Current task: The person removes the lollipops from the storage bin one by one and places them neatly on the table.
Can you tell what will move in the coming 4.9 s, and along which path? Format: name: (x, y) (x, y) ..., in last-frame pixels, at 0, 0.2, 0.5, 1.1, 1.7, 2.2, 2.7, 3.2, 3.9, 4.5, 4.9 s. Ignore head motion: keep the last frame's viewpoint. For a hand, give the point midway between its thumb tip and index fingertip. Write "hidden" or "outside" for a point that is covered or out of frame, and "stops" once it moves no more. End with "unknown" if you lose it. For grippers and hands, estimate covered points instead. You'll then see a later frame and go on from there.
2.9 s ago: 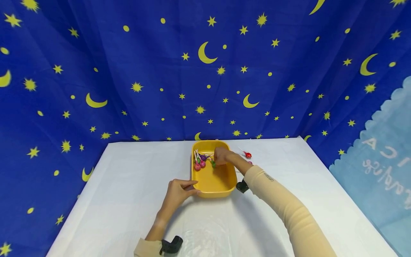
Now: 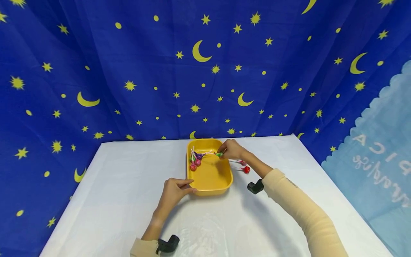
green lollipop: (220, 155) (220, 155) (222, 155) (235, 159) (247, 169) (249, 176) (247, 179) stops
right hand: (218, 156) (218, 156) (219, 156) (233, 160) (245, 171) (247, 177) (247, 180) (247, 180) (248, 179) (244, 166) (233, 162)

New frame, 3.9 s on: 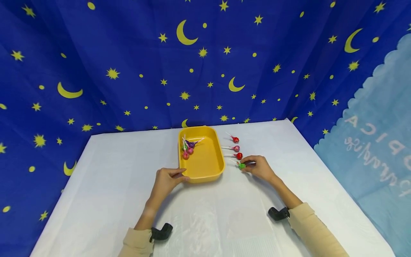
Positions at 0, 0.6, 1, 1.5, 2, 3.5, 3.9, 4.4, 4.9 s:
right hand: (240, 166) (236, 154) (225, 151) (204, 145) (193, 142) (188, 149) (187, 152) (188, 153) (191, 152)

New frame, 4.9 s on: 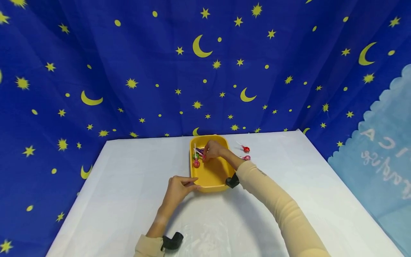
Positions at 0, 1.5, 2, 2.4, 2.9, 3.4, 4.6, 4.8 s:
pink lollipop: (204, 156) (229, 154) (236, 157) (248, 170) (253, 178) (255, 184) stops
left hand: (197, 183) (197, 183) (197, 183) (198, 183) (197, 183) (196, 184) (194, 174) (194, 174)
right hand: (202, 159) (227, 155) (233, 158) (246, 170) (251, 178) (253, 185) stops

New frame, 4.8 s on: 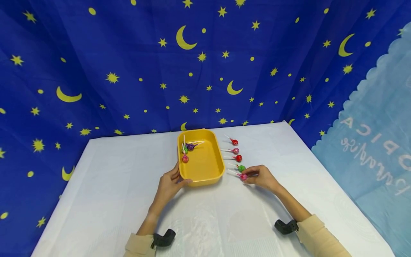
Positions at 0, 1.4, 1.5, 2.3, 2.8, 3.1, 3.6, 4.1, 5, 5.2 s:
right hand: (242, 178) (230, 161) (227, 159) (204, 150) (194, 150) (189, 151) (185, 151) (184, 155) (185, 160) (187, 158)

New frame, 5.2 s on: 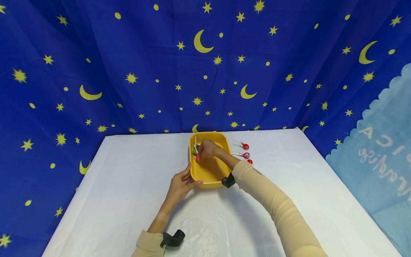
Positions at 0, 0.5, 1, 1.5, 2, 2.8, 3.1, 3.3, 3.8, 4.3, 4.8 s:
pink lollipop: (198, 157) (204, 151) (216, 142) (236, 137) (250, 139) (259, 147) (260, 150) stops
right hand: (198, 159) (204, 151) (213, 142) (232, 138) (247, 140) (257, 148) (259, 151) (259, 152) (260, 151) (260, 150) (254, 144)

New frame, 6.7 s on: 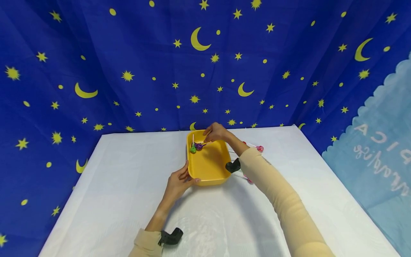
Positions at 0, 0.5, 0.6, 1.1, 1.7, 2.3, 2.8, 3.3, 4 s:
green lollipop: (193, 150) (193, 150) (193, 150) (192, 150) (194, 153) (197, 156) (201, 154) (201, 150) (205, 145)
right hand: (203, 139) (195, 144) (194, 146) (192, 149) (192, 155) (195, 157) (198, 154) (199, 152) (205, 148)

